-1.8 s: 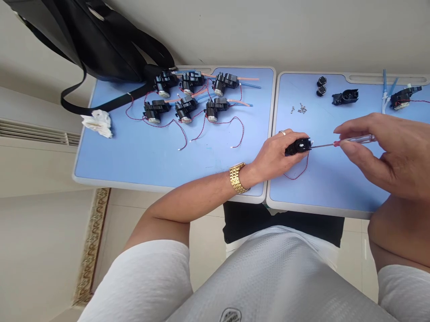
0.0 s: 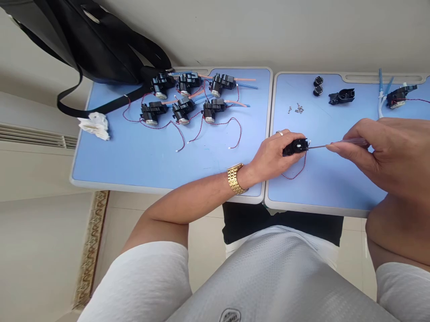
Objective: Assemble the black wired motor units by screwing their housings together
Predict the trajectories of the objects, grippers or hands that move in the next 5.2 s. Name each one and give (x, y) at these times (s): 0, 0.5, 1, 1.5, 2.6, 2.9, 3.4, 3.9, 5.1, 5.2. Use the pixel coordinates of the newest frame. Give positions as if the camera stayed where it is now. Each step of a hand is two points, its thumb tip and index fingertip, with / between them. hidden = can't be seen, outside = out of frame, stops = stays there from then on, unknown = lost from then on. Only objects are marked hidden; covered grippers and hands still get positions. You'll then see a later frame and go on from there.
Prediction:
black wired motor unit: (296, 148) (296, 147) (296, 146) (295, 146) (295, 147) (296, 146) (297, 147) (303, 157) stops
screwdriver with clear and red handle: (335, 145) (334, 143) (335, 142) (335, 140) (333, 143) (334, 141) hidden hidden (326, 106) (327, 106)
left hand: (301, 152)/(306, 141) (301, 152)/(306, 141) (302, 151)/(306, 140) (302, 151)/(306, 140) (302, 152)/(306, 141) (302, 151)/(306, 140) (305, 153)/(310, 138) (314, 168)/(318, 149) (316, 170)/(311, 160) (315, 170)/(311, 160)
right hand: (329, 144)/(349, 148) (329, 143)/(351, 145) (338, 137)/(343, 141) (336, 143)/(332, 136) (328, 145)/(352, 142) (339, 140)/(338, 142) unknown

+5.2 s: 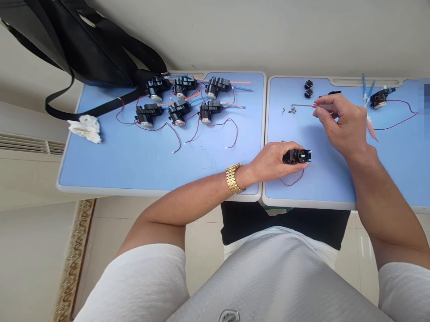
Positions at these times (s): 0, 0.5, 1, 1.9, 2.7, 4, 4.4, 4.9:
black wired motor unit: (297, 157) (293, 148) (294, 149) (296, 156) stops
screwdriver with clear and red handle: (316, 106) (340, 107) (340, 114) (338, 122) (337, 128) (328, 139) (326, 142) (324, 144)
small metal screw: (292, 106) (298, 121) (298, 134) (300, 140) (293, 138) (289, 147) hidden hidden
left hand: (309, 166)/(305, 156) (305, 158)/(302, 142) (307, 161)/(308, 143) (307, 164)/(308, 151) (303, 159)/(301, 151) stops
right hand: (318, 109)/(314, 106) (346, 104)/(342, 104) (343, 109)/(344, 110) (342, 121)/(340, 120) (339, 127)/(340, 122) (332, 140)/(328, 146) (326, 140)/(328, 143) (323, 141)/(333, 143)

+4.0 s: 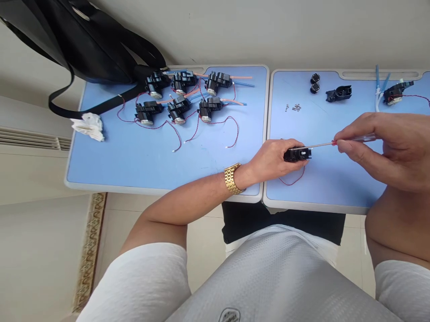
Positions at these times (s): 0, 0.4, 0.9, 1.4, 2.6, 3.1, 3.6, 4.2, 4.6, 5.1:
right hand: (339, 143)/(335, 150) (333, 143)/(335, 146) (330, 144)/(340, 146) (327, 143)/(341, 147) (325, 142)/(344, 147) (331, 142)/(336, 147) (333, 143)/(331, 144) (332, 142)/(331, 143) (328, 140)/(331, 134) (325, 143)/(346, 143)

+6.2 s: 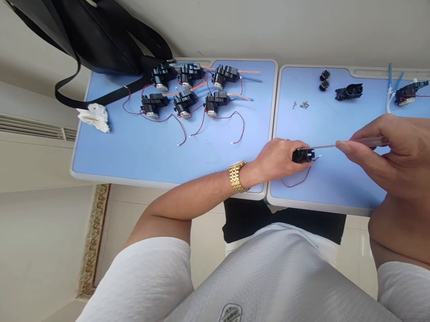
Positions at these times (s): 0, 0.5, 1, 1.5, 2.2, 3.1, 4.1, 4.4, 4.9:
screwdriver with clear and red handle: (341, 145) (340, 143) (342, 139) (342, 145) (329, 104) (325, 106) (345, 107) (344, 113) (340, 115)
right hand: (338, 139)/(358, 146) (339, 139)/(355, 143) (344, 138)/(347, 139) (340, 139)/(362, 153) (331, 109)/(331, 104) (327, 111)/(325, 107) (350, 109)/(345, 108) (349, 115)/(345, 117) (345, 116)/(341, 118)

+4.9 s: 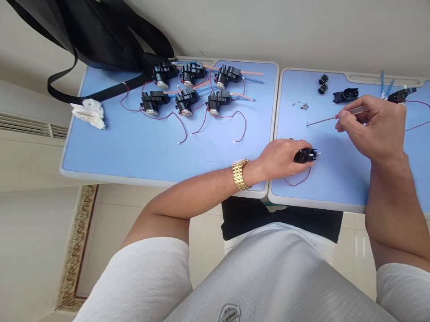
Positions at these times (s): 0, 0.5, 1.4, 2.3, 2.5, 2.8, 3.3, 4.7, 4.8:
black wired motor unit: (305, 156) (305, 150) (305, 151) (305, 151) (305, 151) (305, 151) (305, 152) (302, 147) (302, 148)
screwdriver with clear and red handle: (339, 116) (352, 111) (357, 120) (354, 121) (354, 120) (356, 120) (356, 121) (358, 130) (354, 130)
small metal screw: (307, 125) (310, 122) (312, 134) (313, 134) (314, 134) (316, 134) (315, 135) hidden hidden
left hand: (312, 161)/(310, 153) (313, 157)/(314, 145) (311, 157)/(318, 144) (312, 156)/(317, 143) (312, 156)/(317, 144) (311, 156)/(318, 143) (311, 157)/(318, 145) (310, 154)/(312, 142) (310, 154)/(312, 142)
right hand: (344, 117)/(339, 119) (358, 112)/(354, 112) (360, 117)/(359, 122) (355, 117)/(357, 124) (352, 117)/(358, 124) (352, 116)/(360, 123) (355, 116)/(359, 123) (361, 129)/(361, 130) (358, 131)/(356, 131)

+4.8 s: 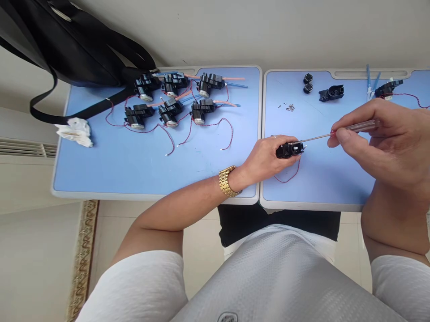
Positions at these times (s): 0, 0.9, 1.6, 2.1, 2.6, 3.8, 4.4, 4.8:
screwdriver with clear and red handle: (333, 133) (331, 134) (329, 137) (324, 145) stops
right hand: (338, 133)/(334, 135) (334, 133)/(332, 136) (332, 133)/(332, 140) (320, 141)/(334, 147) (321, 140)/(333, 145) (323, 139)/(331, 144) (324, 142)/(327, 142) (319, 144)/(333, 143)

